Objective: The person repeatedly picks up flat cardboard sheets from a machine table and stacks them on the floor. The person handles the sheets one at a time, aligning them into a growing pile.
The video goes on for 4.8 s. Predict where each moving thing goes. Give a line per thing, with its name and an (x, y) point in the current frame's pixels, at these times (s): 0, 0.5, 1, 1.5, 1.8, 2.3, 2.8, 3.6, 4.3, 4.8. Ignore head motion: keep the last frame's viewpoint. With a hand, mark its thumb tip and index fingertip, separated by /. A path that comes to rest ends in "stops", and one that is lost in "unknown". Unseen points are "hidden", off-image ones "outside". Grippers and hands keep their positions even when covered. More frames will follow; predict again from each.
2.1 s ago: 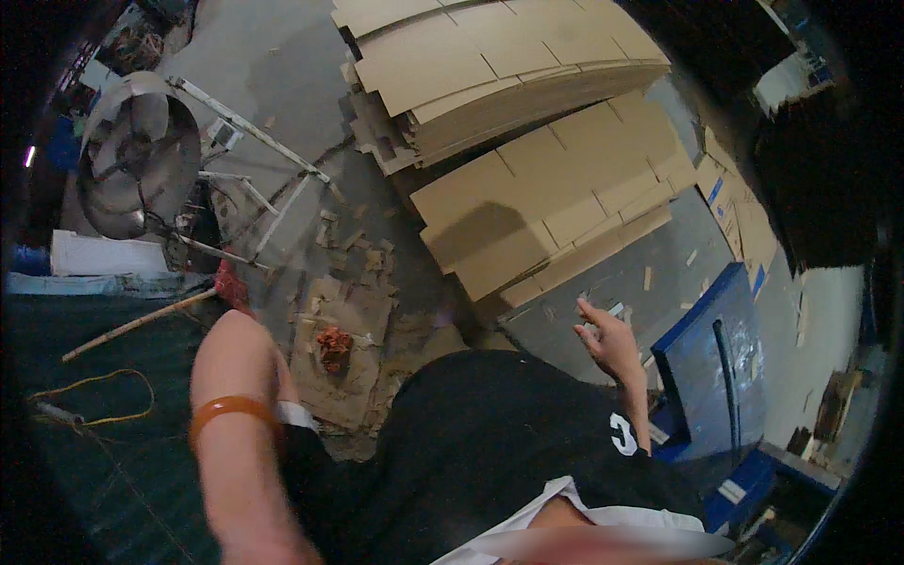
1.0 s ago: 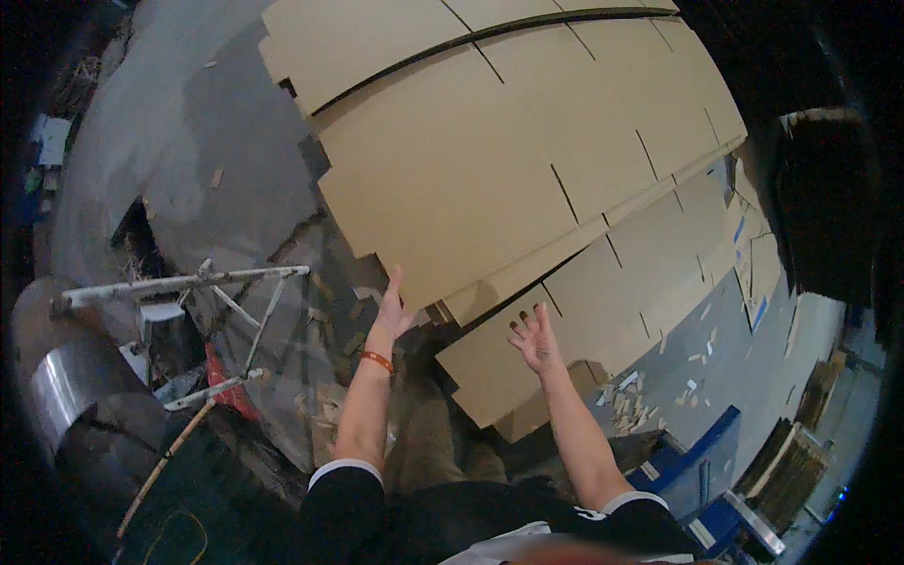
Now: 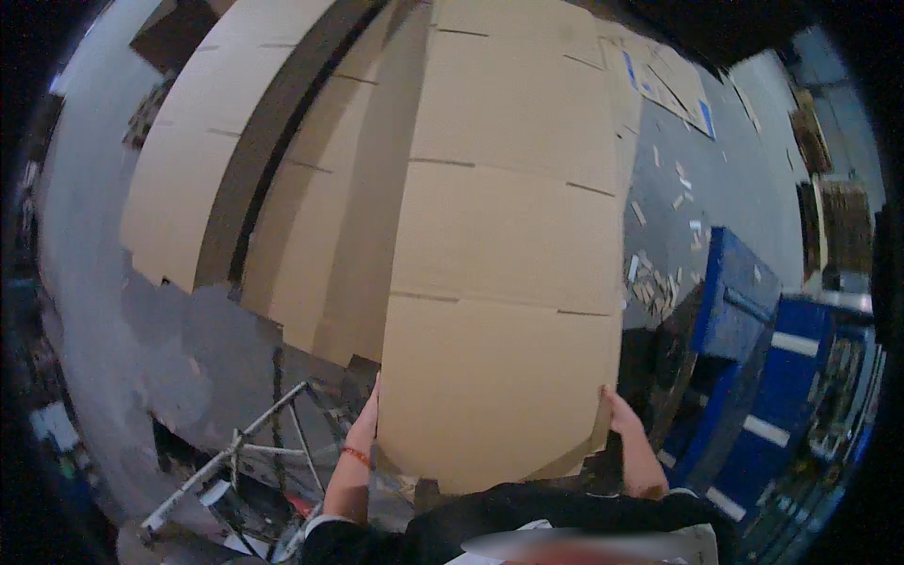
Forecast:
bundle of slotted cardboard sheets: (508, 233) (598, 281) (706, 355) (709, 291) (699, 268) (743, 331) (752, 430) (702, 431) (698, 427) (705, 390)
left hand: (375, 375)/(399, 376) (421, 435)/(407, 426) (594, 474)/(573, 440) (579, 476)/(577, 440) (547, 424)/(546, 411) (547, 305)/(560, 314) unknown
right hand: (605, 385)/(592, 388) (541, 384)/(528, 384) (636, 408)/(621, 390) (600, 434)/(650, 406) (599, 436)/(651, 407) (682, 552)/(731, 494) outside/(687, 557) (594, 510)/(599, 506) (531, 488)/(543, 482) (530, 487)/(542, 476)

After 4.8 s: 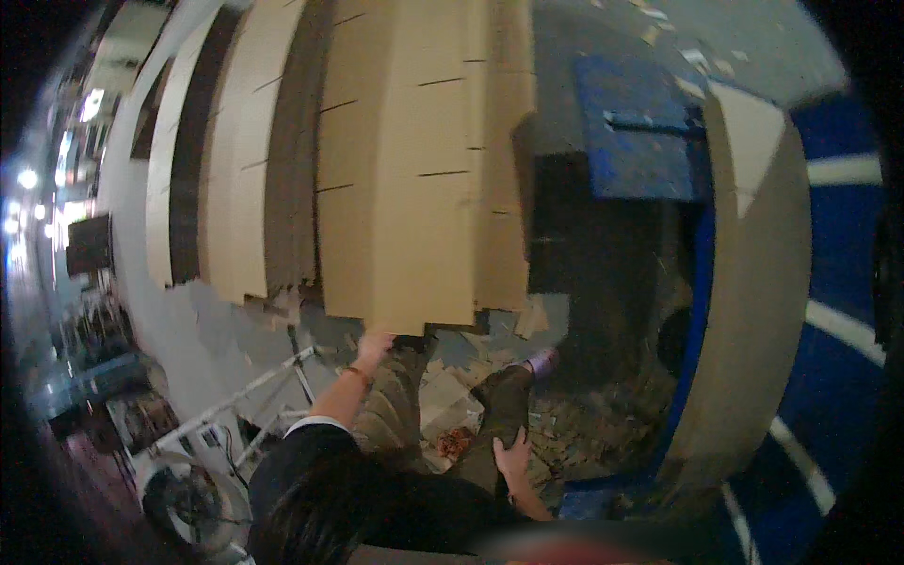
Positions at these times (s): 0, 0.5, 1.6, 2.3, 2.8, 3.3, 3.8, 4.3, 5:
bundle of slotted cardboard sheets: (251, 148) (251, 148) (241, 181) (261, 240) (203, 278) (142, 145) (258, 138) (117, 175) hidden
left hand: (389, 326)/(392, 330) (256, 323)/(284, 316) (308, 317)/(331, 310) (287, 415)/(313, 408) (421, 455)/(409, 389) (422, 467)/(431, 400) (390, 227)/(425, 243) (415, 270)/(451, 271) (729, 283)/(729, 307)
right hand: (494, 440)/(523, 427) (362, 266)/(386, 255) (359, 186)/(381, 191) (492, 350)/(517, 328) (470, 353)/(463, 305) (395, 393)/(477, 351) (399, 467)/(494, 413) outside (766, 530)/(781, 526)

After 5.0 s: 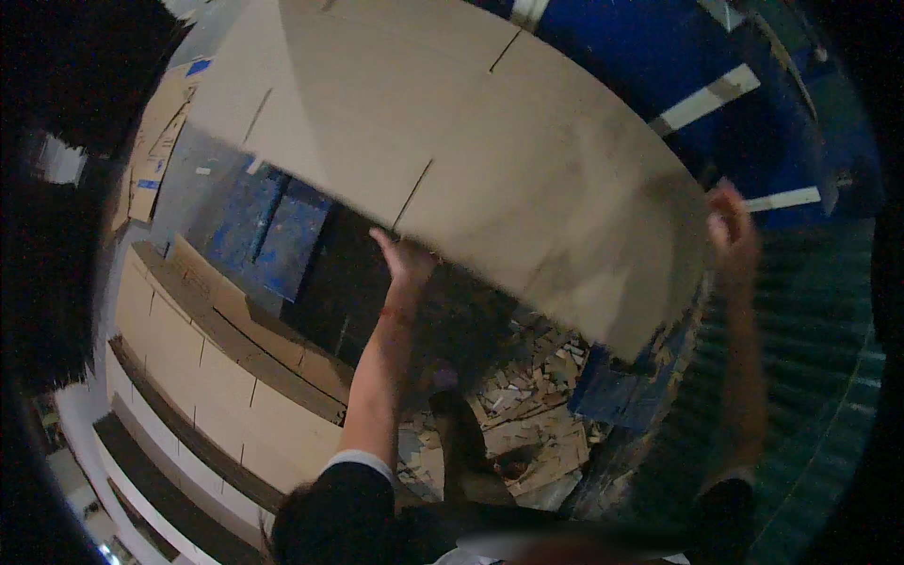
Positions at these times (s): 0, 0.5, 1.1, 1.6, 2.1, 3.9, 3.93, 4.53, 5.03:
bundle of slotted cardboard sheets: (459, 141) (476, 171) (418, 156) stops
thick bundle of slotted cardboard sheets: (141, 516) (141, 516) (141, 516) (141, 516) outside (197, 534) (197, 535) (232, 535) (218, 485)
left hand: (373, 228)/(419, 217) (437, 195)/(454, 200) (328, 457)/(333, 450) (311, 552)/(327, 544) outside (311, 533)/(305, 521) (317, 536)/(311, 525) outside/(395, 552) (323, 516)/(307, 505)
right hand: (712, 224)/(720, 194) (479, 492)/(482, 473) (468, 455)/(462, 435) (302, 462)/(292, 446) (263, 481)/(236, 472) (222, 511)/(218, 484) (227, 511)/(223, 483) (342, 441)/(356, 425) (252, 470)/(249, 439)

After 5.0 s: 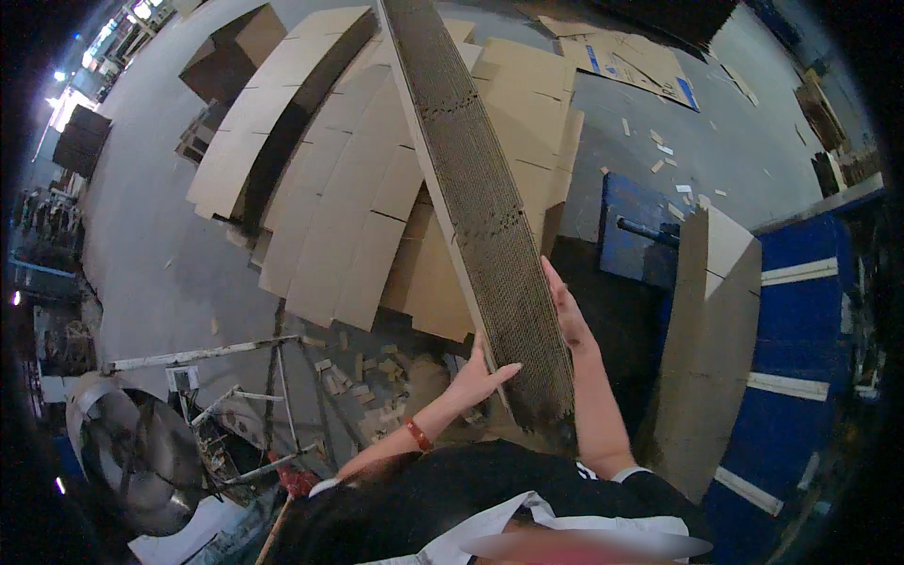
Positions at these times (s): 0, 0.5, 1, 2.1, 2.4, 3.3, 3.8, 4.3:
thick bundle of slotted cardboard sheets: (477, 212) (466, 183) (486, 175) (738, 231) (767, 365) (727, 373) (630, 248) (630, 248)
single slotted cardboard sheet: (346, 191) (346, 191) (346, 191) (346, 191) (346, 191) (346, 191) (392, 207) (400, 225)
left hand: (511, 366)/(475, 330) (462, 359)/(477, 344) (447, 222)/(464, 224) (467, 281)/(485, 291) (645, 329)/(654, 341) (649, 375)/(645, 372) (341, 332)/(330, 338) (291, 371)/(302, 384)
right hand: (554, 284)/(548, 263) (496, 352)/(550, 292) (484, 347)/(548, 284) (668, 534)/(697, 478) (750, 518)/(767, 506) (661, 455)/(690, 459) (533, 347)/(536, 343) (471, 231)/(481, 244)

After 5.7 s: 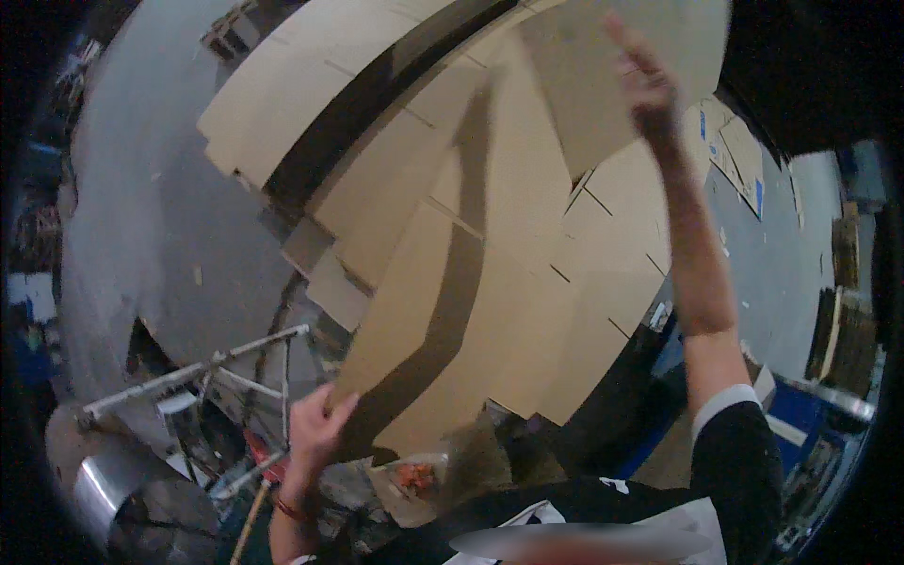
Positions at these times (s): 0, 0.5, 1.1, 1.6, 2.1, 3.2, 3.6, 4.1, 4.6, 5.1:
single slotted cardboard sheet: (473, 240) (524, 206) (515, 149) (597, 167) stops
bundle of slotted cardboard sheets: (600, 275) (600, 275) (600, 275) (600, 275) (593, 281) (632, 292) (653, 305) (726, 369) (699, 338) (684, 383)
left hand: (353, 401)/(350, 392) (340, 294)/(338, 295) (436, 304)/(423, 268) (489, 272)/(469, 281) (479, 265)/(468, 272) (485, 278)/(466, 280) (486, 427)/(486, 392) (522, 494)/(525, 449) (504, 490)/(522, 461) (563, 322)/(560, 346)
right hand: (630, 71)/(620, 37) (559, 343)/(559, 339) (504, 213)/(512, 200) (614, 379)/(610, 387) (590, 366)/(573, 366) (574, 379)/(565, 376) (539, 381)/(545, 380) (575, 444)/(626, 439) (572, 444)/(625, 437) (636, 541)/(675, 518)

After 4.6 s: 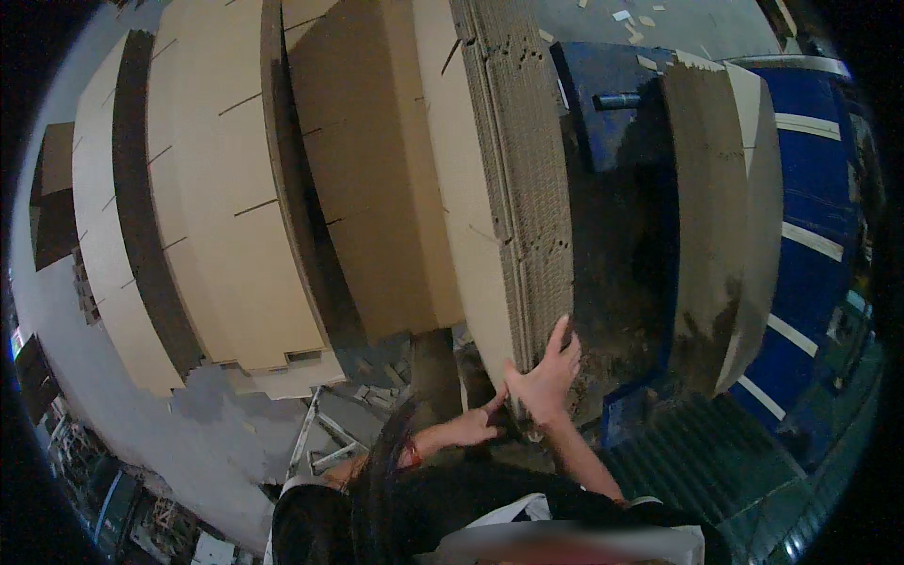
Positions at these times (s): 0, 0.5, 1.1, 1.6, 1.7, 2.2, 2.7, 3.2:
bundle of slotted cardboard sheets: (501, 191) (580, 222) (795, 343) (804, 297) (805, 283) (789, 263) (756, 218) (739, 190)
left hand: (499, 428)/(502, 386) (437, 223)/(467, 234) (470, 293)/(487, 297) (707, 260)/(693, 264) (717, 242)/(701, 246) (744, 188)/(734, 177) (620, 267)/(604, 253) (316, 380)/(330, 379)
right hand: (509, 365)/(569, 317) (631, 463)/(690, 398) (676, 546)/(706, 494) (790, 406)/(800, 392) (781, 389)/(794, 378) (715, 336)/(730, 351) (709, 326)/(728, 335) (467, 253)/(470, 238)

